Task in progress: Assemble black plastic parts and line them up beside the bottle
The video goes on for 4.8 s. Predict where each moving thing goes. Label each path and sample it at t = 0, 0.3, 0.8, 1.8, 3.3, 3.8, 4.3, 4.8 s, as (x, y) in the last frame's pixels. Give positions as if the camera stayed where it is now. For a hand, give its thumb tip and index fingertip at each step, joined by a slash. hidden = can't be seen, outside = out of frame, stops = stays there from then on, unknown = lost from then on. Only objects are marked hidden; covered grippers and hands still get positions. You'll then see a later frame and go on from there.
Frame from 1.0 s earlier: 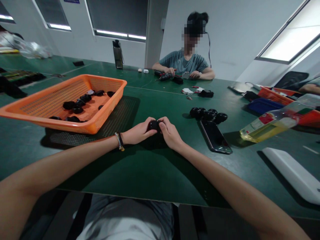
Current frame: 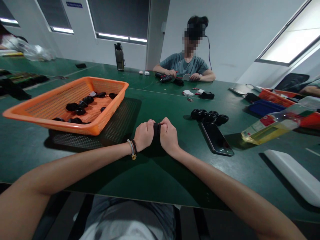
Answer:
right hand: (164, 124)/(161, 129) (164, 124)/(162, 130) (162, 127)/(159, 128) (165, 124)/(163, 129) (163, 122)/(160, 126) (165, 123)/(162, 128) (155, 126)/(156, 125) (155, 128)/(156, 123)

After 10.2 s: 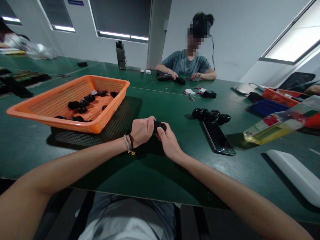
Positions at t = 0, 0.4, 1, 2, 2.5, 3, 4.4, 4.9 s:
left hand: (153, 118)/(154, 125) (153, 119)/(154, 125) (152, 114)/(154, 131) (154, 117)/(156, 123) (152, 113)/(154, 128) (151, 118)/(154, 127) (159, 120)/(159, 128) (155, 119)/(157, 132)
right hand: (157, 126)/(156, 128) (157, 126)/(155, 127) (157, 131)/(157, 122) (158, 123)/(157, 125) (158, 128)/(157, 122) (157, 126)/(157, 124) (166, 120)/(164, 127) (165, 124)/(162, 128)

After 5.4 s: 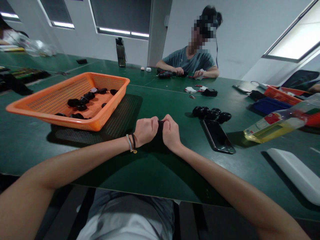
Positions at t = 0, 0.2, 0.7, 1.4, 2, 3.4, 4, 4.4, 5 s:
black plastic two-piece assembly: (161, 125) (161, 126) (161, 128) (161, 123) (163, 120) (247, 115) (240, 122) (238, 122) (233, 121)
left hand: (156, 118)/(156, 126) (159, 121)/(156, 125) (159, 123)/(156, 126) (157, 115)/(157, 119) (158, 115)/(157, 112) (154, 120)/(158, 116) (155, 121)/(159, 116) (155, 121)/(159, 117) (156, 124)/(162, 119)
right hand: (166, 121)/(164, 126) (166, 122)/(164, 127) (165, 121)/(164, 128) (164, 116)/(161, 122) (157, 126)/(159, 118) (240, 114)/(248, 110) (229, 121)/(236, 116) (227, 116)/(240, 110) (209, 107)/(212, 97)

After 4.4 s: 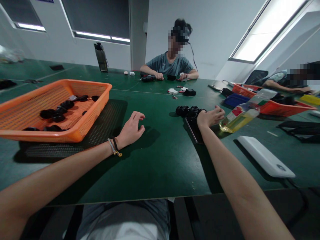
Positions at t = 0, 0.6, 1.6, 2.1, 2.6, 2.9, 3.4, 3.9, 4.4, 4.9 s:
black plastic half-shell: (85, 113) (85, 113) (85, 113) (85, 113) (85, 113) (85, 113) (83, 116) (78, 112) (97, 109) (121, 106)
left hand: (141, 125)/(144, 120) (142, 128)/(147, 122) (72, 106)/(61, 107) unknown
right hand: (204, 114)/(214, 107) (188, 107)/(190, 98) (148, 133)/(141, 130) (148, 133)/(142, 130) (149, 133)/(143, 130) (148, 133)/(143, 131) (148, 133)/(143, 132) (148, 133)/(143, 132) (148, 133)/(142, 133) (152, 126)/(148, 124)

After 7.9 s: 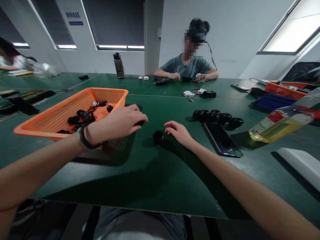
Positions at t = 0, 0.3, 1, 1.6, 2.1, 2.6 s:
black plastic half-shell: (158, 137) (158, 137) (163, 133) (167, 128) (166, 128) (163, 128)
black plastic half-shell: (140, 122) (143, 138) (150, 132) (149, 130) (149, 128) (151, 128)
left hand: (140, 125)/(144, 122) (142, 142)/(144, 140) (152, 133)/(155, 131) (152, 135)/(152, 123) stops
right hand: (167, 129)/(163, 127) (166, 128)/(163, 127) (159, 138)/(158, 130) (163, 131)/(163, 124) (163, 132)/(164, 126) (165, 130)/(166, 126)

